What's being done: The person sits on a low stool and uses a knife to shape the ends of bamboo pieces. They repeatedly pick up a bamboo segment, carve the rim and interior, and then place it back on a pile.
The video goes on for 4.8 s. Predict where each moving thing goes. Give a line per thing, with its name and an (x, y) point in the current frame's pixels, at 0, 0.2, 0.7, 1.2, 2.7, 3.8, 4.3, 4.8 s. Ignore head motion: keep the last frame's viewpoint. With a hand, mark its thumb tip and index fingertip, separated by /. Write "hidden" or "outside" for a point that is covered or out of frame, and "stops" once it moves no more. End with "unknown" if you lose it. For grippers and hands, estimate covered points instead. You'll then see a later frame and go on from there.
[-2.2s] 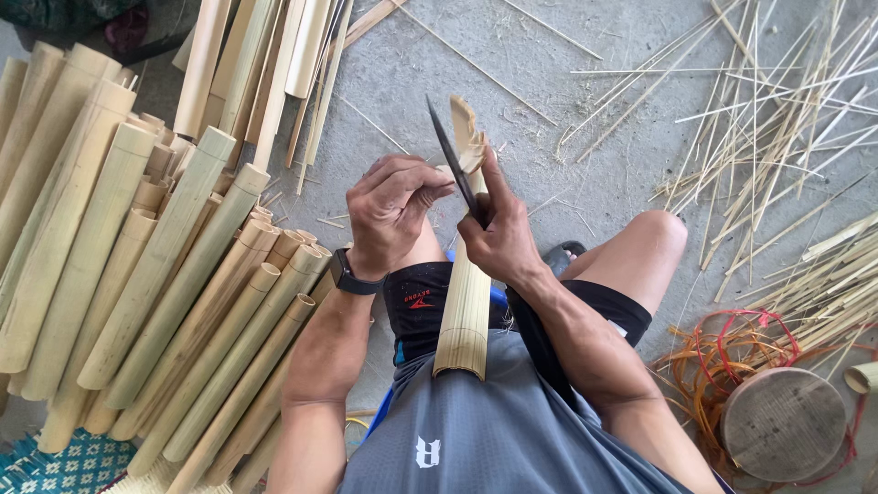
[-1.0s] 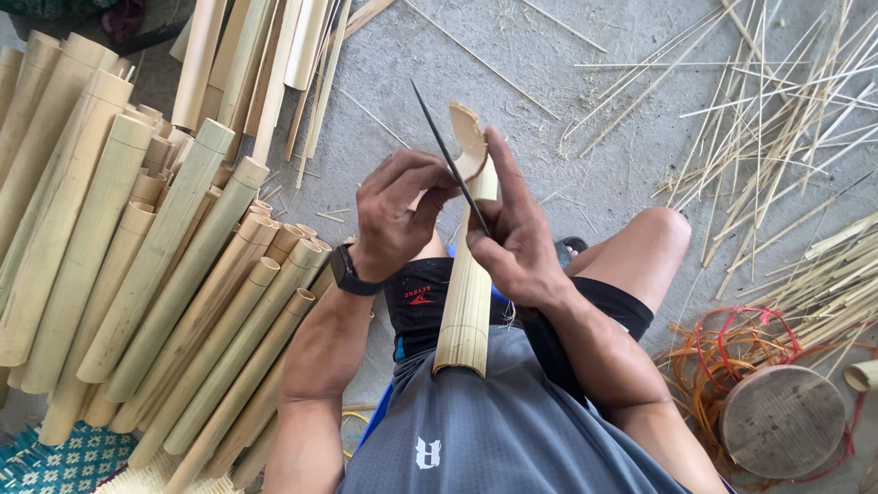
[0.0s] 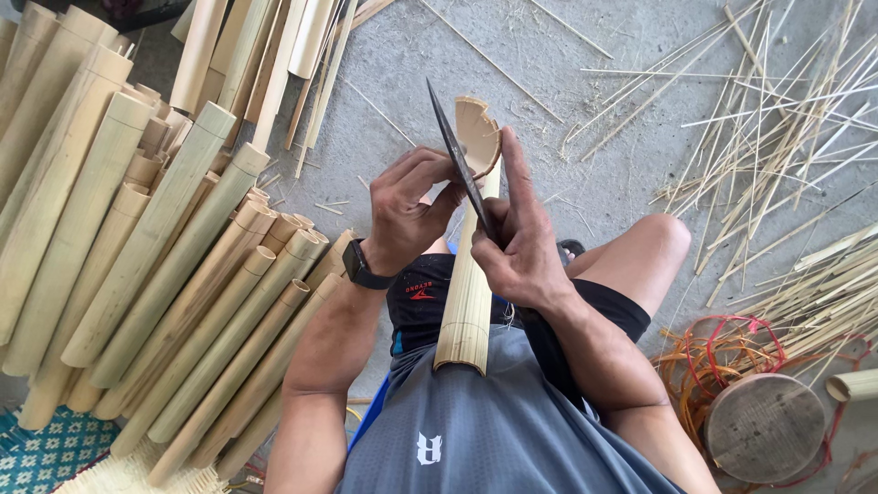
long dark knife: (488, 228) (494, 229) (485, 210) (660, 237) (658, 223) (578, 207) (591, 224) (580, 286)
split bamboo half-section: (476, 140) (473, 142) (469, 124) (439, 113) (347, 57) stops
pale green bamboo half-section: (466, 294) (466, 294) (466, 294) (466, 294) (279, 38) (375, 39) (375, 39) hidden
hollow green bamboo tube: (148, 236) (148, 236) (148, 236) (148, 236) (148, 236) (102, 252) (128, 179) (194, 127)
left hand: (466, 182)/(469, 164) (459, 182)/(467, 167) (456, 164)/(448, 154) (454, 143)/(447, 127) (385, 16)/outside (209, 182)/(170, 158) (220, 193)/(183, 149) (381, 107)/(354, 41)
right hand: (491, 239)/(520, 136) (488, 238)/(513, 121) (482, 229)/(494, 135) (639, 241)/(674, 152) (646, 213)/(665, 157) (560, 208)/(568, 165) (567, 198)/(574, 181) (546, 251)/(570, 204)

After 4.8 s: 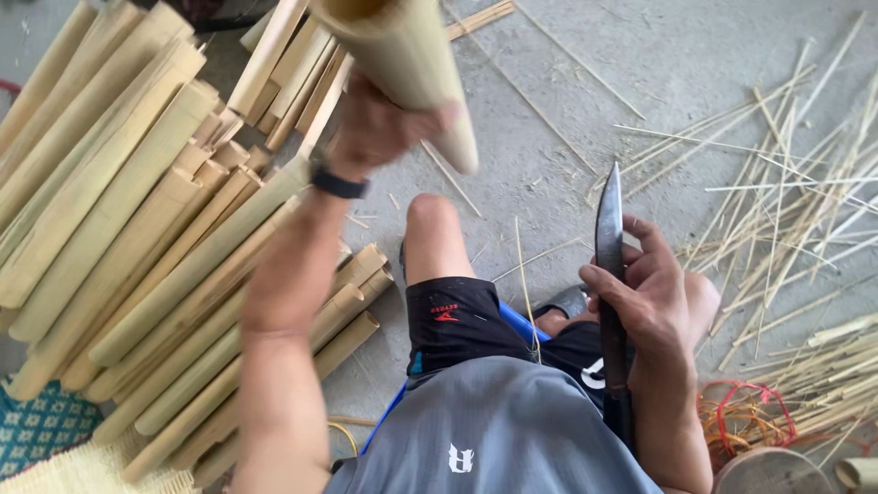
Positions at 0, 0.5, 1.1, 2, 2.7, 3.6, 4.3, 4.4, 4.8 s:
long dark knife: (612, 309) (577, 238) (545, 221) (523, 255) (594, 273) (547, 244) (537, 244) (536, 243) (545, 257)
hollow green bamboo tube: (412, 69) (602, 117) (638, 100) (555, 84) (590, 77) (766, 99) (842, 76) (840, 76) (772, 73)
left hand: (449, 118)/(433, 59) (539, 183)/(536, 113) (532, 174)/(529, 119) (535, 173)/(521, 152) (510, 154)/(497, 136) (531, 195)/(529, 174) (519, 191)/(520, 170) (520, 194)/(526, 171) (525, 196)/(523, 179)
right hand: (583, 271)/(606, 230) (560, 237)/(592, 150) (540, 226)/(568, 150) (496, 209)/(502, 184) (574, 249)/(575, 191) (536, 243)/(581, 143) (535, 246)/(574, 155) (532, 243)/(576, 153) (534, 246)/(567, 149)

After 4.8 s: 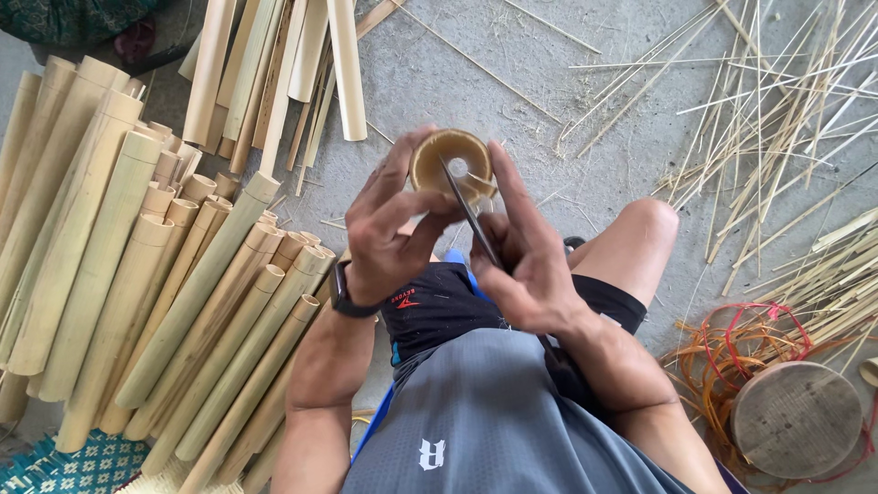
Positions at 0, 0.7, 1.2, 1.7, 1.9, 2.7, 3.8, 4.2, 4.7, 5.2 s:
long dark knife: (492, 258) (477, 236) (471, 206) (481, 241) (476, 240) (470, 206) (491, 275) (485, 234) (480, 245) (472, 214)
hollow green bamboo tube: (451, 166) (438, 151) (434, 143) (438, 154) (437, 153) (432, 148) (443, 181) (436, 163) (446, 162) (429, 151)
left hand: (460, 198)/(450, 184) (449, 191)/(442, 169) (452, 191)/(440, 175) (449, 192)/(436, 175) (448, 192)/(437, 173) (438, 184)/(427, 174) (454, 212)/(440, 201) (445, 203)/(439, 191) (452, 198)/(445, 186) (441, 193)/(432, 181)
right hand: (481, 248)/(494, 140) (475, 240)/(490, 134) (468, 221)/(473, 146) (478, 247)/(492, 143) (469, 241)/(486, 133) (464, 210)/(467, 137) (476, 261)/(486, 156) (480, 241)/(486, 155) (478, 251)/(495, 144) (472, 226)/(484, 140)

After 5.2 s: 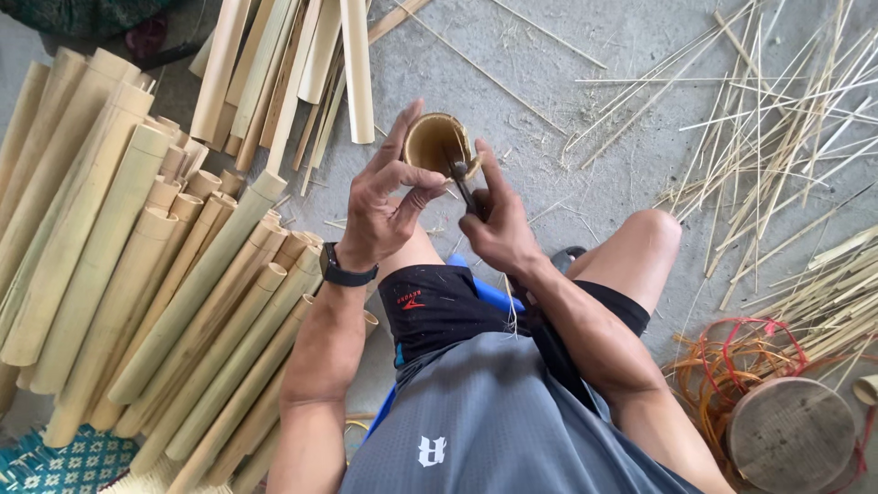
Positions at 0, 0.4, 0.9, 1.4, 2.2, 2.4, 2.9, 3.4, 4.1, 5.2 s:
long dark knife: (475, 214) (479, 245) (489, 259) (475, 218) (488, 245) (483, 235) (493, 247) (493, 260) (487, 248) (486, 210)
hollow green bamboo tube: (438, 148) (449, 162) (456, 165) (445, 157) (457, 161) (446, 162) (455, 163) (459, 170) (453, 169) (449, 146)
left hand: (447, 189)/(440, 177) (455, 198)/(451, 178) (460, 206)/(461, 184) (453, 195)/(443, 182) (465, 199)/(458, 185) (464, 200)/(453, 188) (465, 198)/(454, 184) (468, 211)/(458, 196) (460, 204)/(448, 192) (456, 189)/(447, 178)
right hand: (475, 226)/(489, 142) (474, 245)/(496, 143) (488, 261)/(510, 150) (469, 218)/(478, 143) (485, 250)/(506, 142) (473, 245)/(488, 142) (493, 253)/(506, 157) (490, 264)/(509, 157) (487, 253)/(506, 155) (477, 221)/(483, 154)

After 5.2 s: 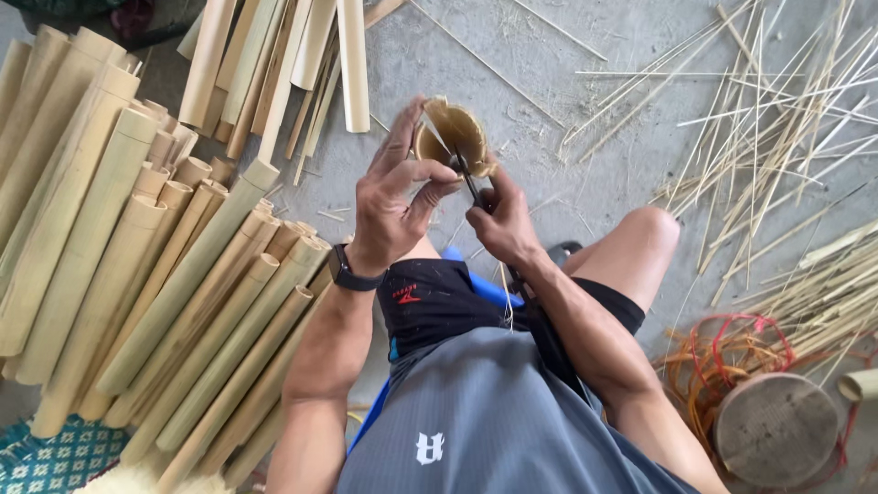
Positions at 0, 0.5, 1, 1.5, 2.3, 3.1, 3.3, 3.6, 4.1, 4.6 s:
long dark knife: (483, 206) (483, 241) (490, 249) (482, 222) (483, 217) (507, 251) (509, 248) (520, 249) (511, 249) (492, 237)
hollow green bamboo tube: (450, 140) (452, 159) (449, 164) (451, 146) (443, 122) (454, 153) (452, 151) (455, 147) (456, 142) (436, 139)
left hand: (456, 184)/(448, 173) (457, 193)/(448, 180) (456, 189)/(445, 181) (468, 178)/(437, 170) (462, 159)/(438, 143) (468, 199)/(454, 179) (466, 198)/(457, 182) (465, 194)/(454, 180) (472, 191)/(461, 176) (473, 171)/(434, 165)
right hand: (475, 217)/(481, 149) (482, 246)/(505, 143) (481, 242)/(501, 143) (458, 196)/(460, 173) (472, 218)/(473, 175) (496, 260)/(504, 156) (498, 260)/(501, 156) (505, 259)/(502, 155) (503, 264)/(504, 155) (462, 192)/(461, 148)

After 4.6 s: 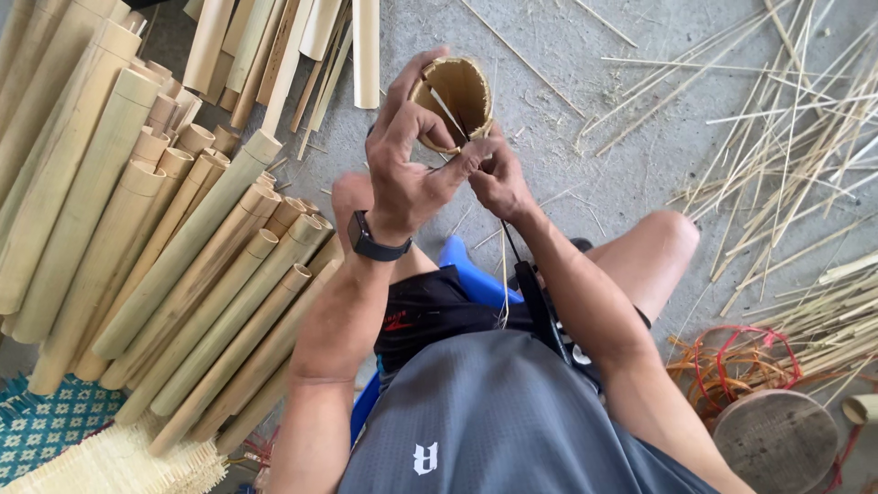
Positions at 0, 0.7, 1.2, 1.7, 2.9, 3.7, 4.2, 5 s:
long dark knife: (502, 217) (522, 222) (526, 234) (523, 210) (595, 250) (518, 231) (519, 228) (506, 194)
hollow green bamboo tube: (451, 107) (512, 128) (529, 141) (519, 121) (333, 24) stops
narrow split bamboo strips: hidden hidden hidden hidden (474, 141) (487, 149) (494, 142) (494, 135)
left hand: (491, 149)/(449, 139) (520, 133)/(467, 132) (522, 167)/(472, 161) (511, 161)/(463, 163) (493, 164)/(486, 143) (498, 171)/(500, 149) (500, 167)/(506, 141) (493, 158)/(491, 137)
right hand: (474, 167)/(477, 118) (474, 169)/(472, 137) (481, 145)/(475, 117) (490, 96)/(477, 70) (597, 180)/(557, 147) (498, 224)/(529, 122) (504, 223)/(532, 120) (495, 193)/(517, 112)

